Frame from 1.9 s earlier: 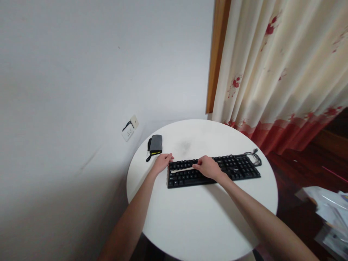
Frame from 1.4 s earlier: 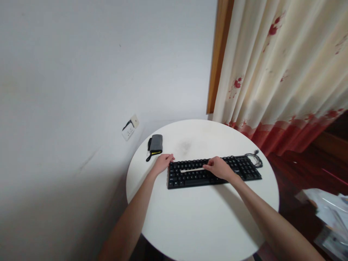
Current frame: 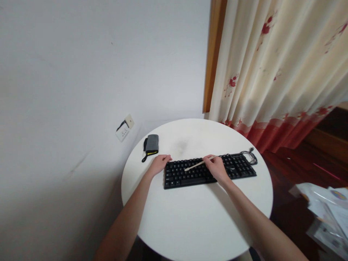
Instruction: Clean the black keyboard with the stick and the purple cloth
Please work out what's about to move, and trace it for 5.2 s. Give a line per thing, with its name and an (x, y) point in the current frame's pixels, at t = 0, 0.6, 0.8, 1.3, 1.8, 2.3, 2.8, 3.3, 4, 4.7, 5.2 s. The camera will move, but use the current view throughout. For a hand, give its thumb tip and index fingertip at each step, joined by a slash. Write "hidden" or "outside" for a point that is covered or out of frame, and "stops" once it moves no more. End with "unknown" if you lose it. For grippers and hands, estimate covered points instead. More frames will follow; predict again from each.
thin pale cleaning stick: (199, 164) (204, 162) (208, 163) (225, 160) (234, 160) (254, 158) (248, 159) (262, 158) (252, 160) (233, 162) (223, 163)
right hand: (204, 157)/(203, 162) (208, 156)/(207, 160) (212, 157)/(212, 162) (230, 154)/(230, 161) (239, 154)/(239, 161) (258, 153)/(259, 159) (251, 153)/(252, 159) (266, 153)/(267, 160) (256, 154)/(257, 162) (240, 156)/(238, 161) (229, 157)/(228, 161)

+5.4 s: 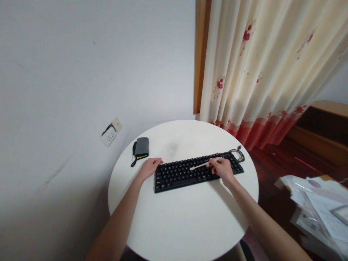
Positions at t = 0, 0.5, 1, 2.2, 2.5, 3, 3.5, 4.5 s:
thin pale cleaning stick: (204, 165) (182, 168) (186, 167) (168, 173) (174, 172) (204, 166) (227, 162) (232, 160)
right hand: (210, 159)/(209, 162) (186, 161)/(187, 166) (190, 162)/(194, 161) (176, 169)/(180, 171) (182, 168)/(186, 172) (211, 162)/(216, 165) (233, 158)/(237, 160) (239, 157)/(241, 159)

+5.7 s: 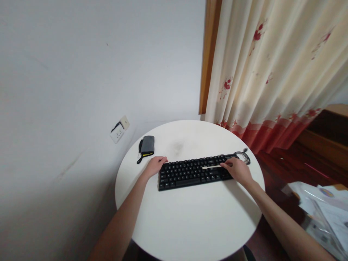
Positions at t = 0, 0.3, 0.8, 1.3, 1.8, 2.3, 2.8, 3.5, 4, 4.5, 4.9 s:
thin pale cleaning stick: (215, 167) (194, 169) (166, 176) (171, 177) (184, 175) (169, 177) (182, 175) (184, 175) (188, 173) (185, 173) (189, 173)
right hand: (222, 163)/(226, 167) (200, 165)/(205, 167) (173, 171)/(177, 173) (178, 173)/(184, 176) (191, 171)/(197, 174) (177, 174)/(182, 175) (189, 173)/(195, 176) (192, 172)/(196, 174) (195, 168)/(198, 171) (193, 169)/(196, 173) (196, 168)/(199, 171)

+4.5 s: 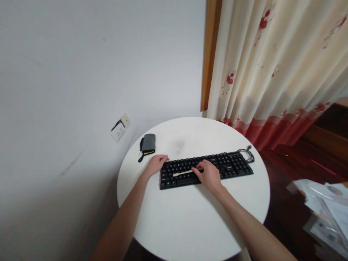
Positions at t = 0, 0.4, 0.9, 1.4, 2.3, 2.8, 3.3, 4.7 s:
thin pale cleaning stick: (186, 172) (190, 171) (193, 170) (188, 171) (195, 169) (197, 169) (194, 170) (200, 169)
right hand: (194, 168)/(198, 171) (197, 167)/(201, 170) (201, 166)/(204, 169) (195, 168)/(199, 171) (202, 165)/(205, 168) (204, 164)/(206, 168) (201, 165)/(205, 168) (206, 164)/(210, 168)

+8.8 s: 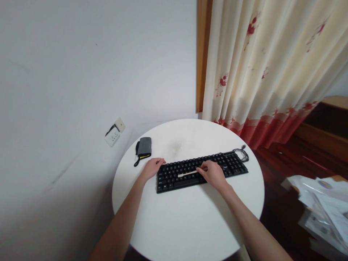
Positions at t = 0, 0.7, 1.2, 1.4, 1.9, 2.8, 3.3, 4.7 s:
thin pale cleaning stick: (191, 173) (193, 172) (193, 172) (197, 171) (213, 168) (215, 168) (223, 167) (248, 160)
right hand: (198, 168)/(201, 172) (200, 168)/(203, 171) (199, 168)/(203, 171) (203, 166)/(207, 170) (219, 163)/(223, 168) (222, 164)/(227, 169) (230, 163)/(234, 168) (252, 157)/(255, 160)

